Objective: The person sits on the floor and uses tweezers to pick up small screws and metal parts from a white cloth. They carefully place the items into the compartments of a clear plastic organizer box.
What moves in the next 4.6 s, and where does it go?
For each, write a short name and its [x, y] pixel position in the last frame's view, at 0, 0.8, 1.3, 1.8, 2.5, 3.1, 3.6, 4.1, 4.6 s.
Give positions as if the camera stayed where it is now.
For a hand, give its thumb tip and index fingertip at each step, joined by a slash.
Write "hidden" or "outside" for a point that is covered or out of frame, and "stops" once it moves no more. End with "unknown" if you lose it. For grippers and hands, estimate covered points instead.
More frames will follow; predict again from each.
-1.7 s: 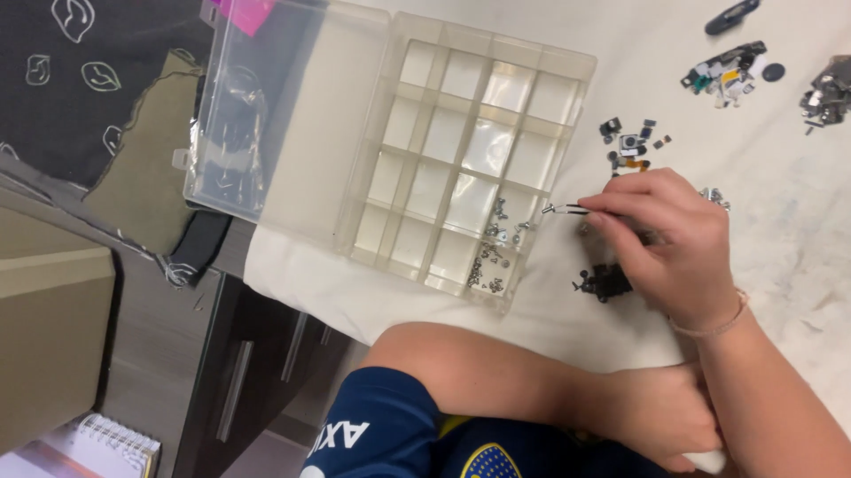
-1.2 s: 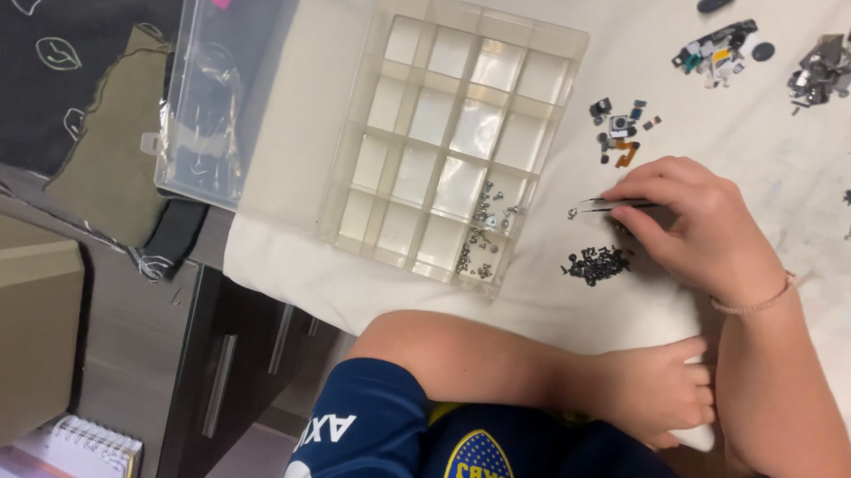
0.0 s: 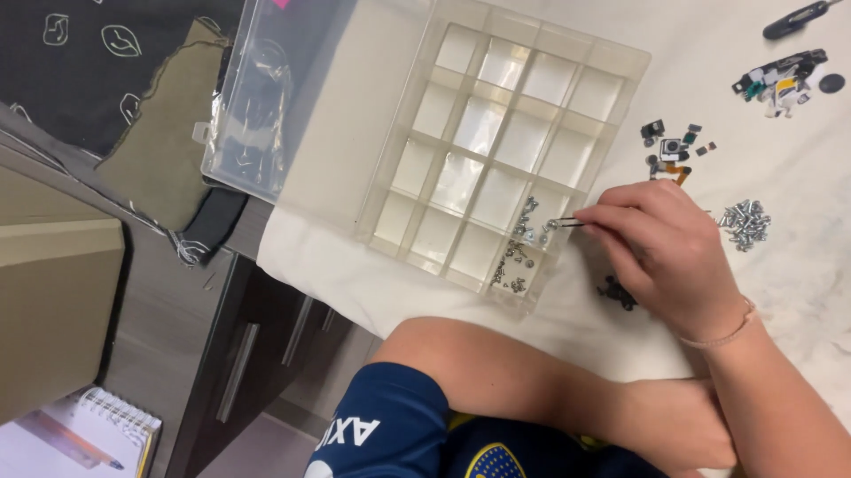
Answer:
black curved tweezers: [577, 222] [653, 231] [669, 229] [639, 206] [715, 246] [689, 204] [666, 168] [693, 243] [692, 221]
long thin screw: hidden hidden hidden hidden hidden [647, 198] [561, 151] stops
left hand: [702, 473]/[723, 442] outside/[727, 445] outside/[733, 450] outside/[719, 451] [684, 465]/[745, 450] outside/[764, 462] outside/[770, 459] [701, 477]/[770, 454] outside/[772, 454]
right hand: [593, 222]/[581, 216] [654, 234]/[641, 226] [669, 237]/[665, 224] [653, 213]/[643, 196] [731, 250]/[718, 242] [709, 207]/[696, 198] [693, 176]/[670, 159] [713, 250]/[699, 240] [718, 225]/[706, 219]

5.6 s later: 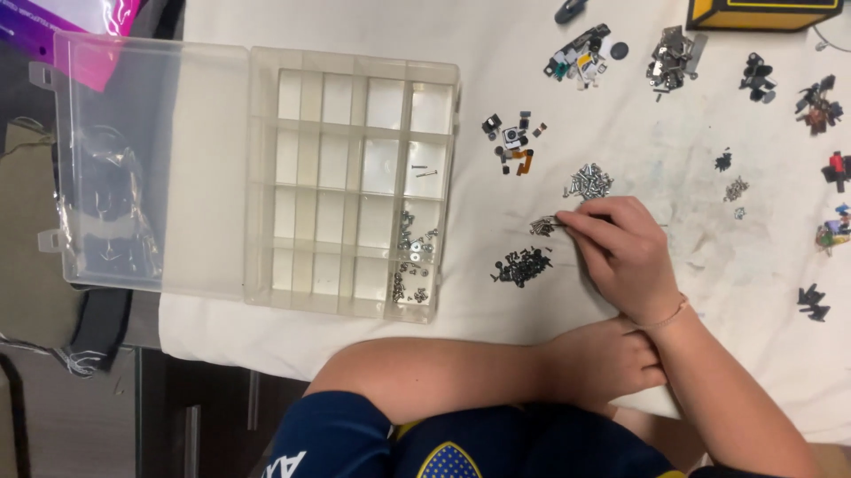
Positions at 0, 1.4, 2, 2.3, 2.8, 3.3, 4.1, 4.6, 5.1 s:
black curved tweezers: [561, 222] [552, 221] [560, 223] [520, 208] [509, 175] [576, 228] [585, 233] [458, 184] [566, 212]
small metal screw: hidden hidden hidden hidden hidden hidden [553, 221] [437, 183] hidden
left hand: [613, 417]/[666, 371] [630, 423]/[656, 376] [623, 419]/[647, 377] [643, 428]/[661, 377] [638, 394]/[668, 376] [633, 408]/[680, 369] [622, 413]/[671, 363] [638, 387]/[668, 378] [641, 414]/[677, 374]
right hand: [570, 223]/[561, 217] [565, 226]/[553, 216] [576, 226]/[564, 220] [535, 206]/[521, 204] [528, 173]/[508, 166] [583, 235]/[572, 224] [584, 234]/[576, 226] [478, 182]/[460, 177] [580, 216]/[566, 206]

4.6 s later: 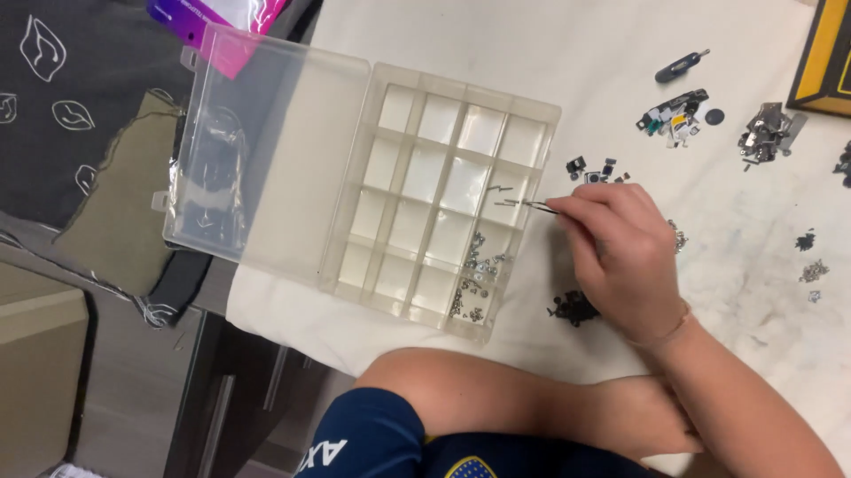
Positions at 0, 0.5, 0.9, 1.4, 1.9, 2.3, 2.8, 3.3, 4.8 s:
black curved tweezers: [551, 208] [644, 255] [643, 278] [627, 256] [585, 215] [645, 288] [642, 288] [594, 248] [649, 291]
left hand: [675, 445]/[710, 442] [677, 472]/[722, 440] [693, 443]/[747, 422] outside/[702, 447] [669, 453]/[693, 441] [654, 451]/[686, 434] [678, 449]/[743, 422] outside/[711, 451] [662, 456]/[745, 426]
right hand: [571, 211]/[555, 203] [658, 262]/[646, 249] [656, 283]/[647, 274] [637, 258]/[626, 249] [606, 218]/[587, 206] [654, 298]/[647, 284] [657, 293]/[644, 283] [607, 252]/[595, 241] [653, 298]/[646, 288]

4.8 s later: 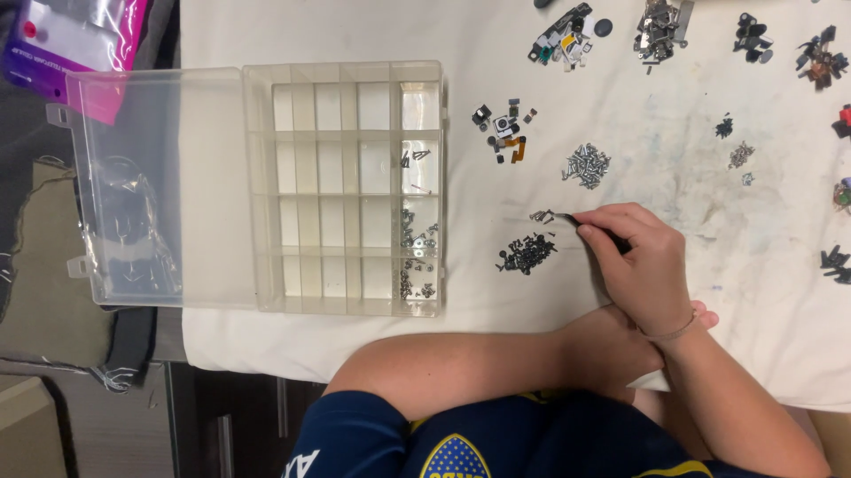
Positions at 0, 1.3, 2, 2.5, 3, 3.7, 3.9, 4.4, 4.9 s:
black curved tweezers: [580, 220] [483, 178] [565, 214] [557, 221] [513, 201] [589, 201] [598, 225] [577, 230] [463, 189]
thin dark screw: [551, 234] [551, 234] [551, 234] [551, 234] [551, 234] [551, 234] [551, 234] [551, 234] [445, 190]
left hand: [647, 375]/[709, 322] [652, 402]/[687, 353] [639, 401]/[687, 350] [646, 399]/[662, 354] [663, 414]/[682, 355] [648, 404]/[691, 353] [626, 397]/[689, 347] [626, 395]/[680, 347] [659, 406]/[678, 361]
right hand: [586, 225]/[577, 218] [493, 179]/[481, 176] [576, 220]/[565, 212] [573, 219]/[561, 216] [530, 198]/[517, 199] [601, 208]/[587, 189] [610, 228]/[596, 213] [596, 230]/[576, 225] [481, 183]/[460, 182]

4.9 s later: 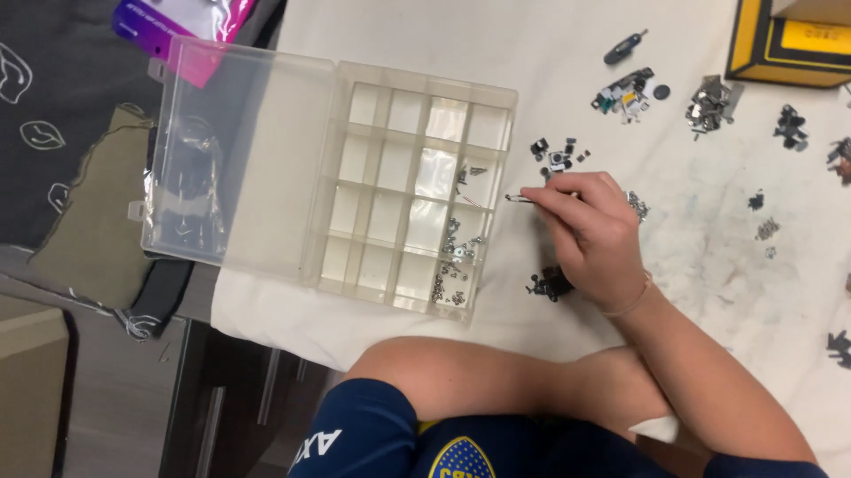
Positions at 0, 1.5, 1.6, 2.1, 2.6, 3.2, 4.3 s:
black curved tweezers: [529, 199] [604, 242] [611, 243] [609, 251] [562, 206] [600, 242] [546, 188]
short silver screw: hidden [591, 236] [591, 236] [591, 236] [540, 199] hidden hidden
left hand: [666, 446]/[688, 406] [637, 416]/[725, 377] [637, 421]/[724, 379] [660, 432]/[728, 395] [669, 450]/[699, 410] [634, 441]/[699, 403] [648, 428]/[702, 406]
right hand: [547, 196]/[529, 192] [621, 246]/[605, 239] [624, 249]/[613, 237] [614, 256]/[610, 246] [575, 211]/[562, 202] [615, 247]/[602, 238] [572, 194]/[547, 181]

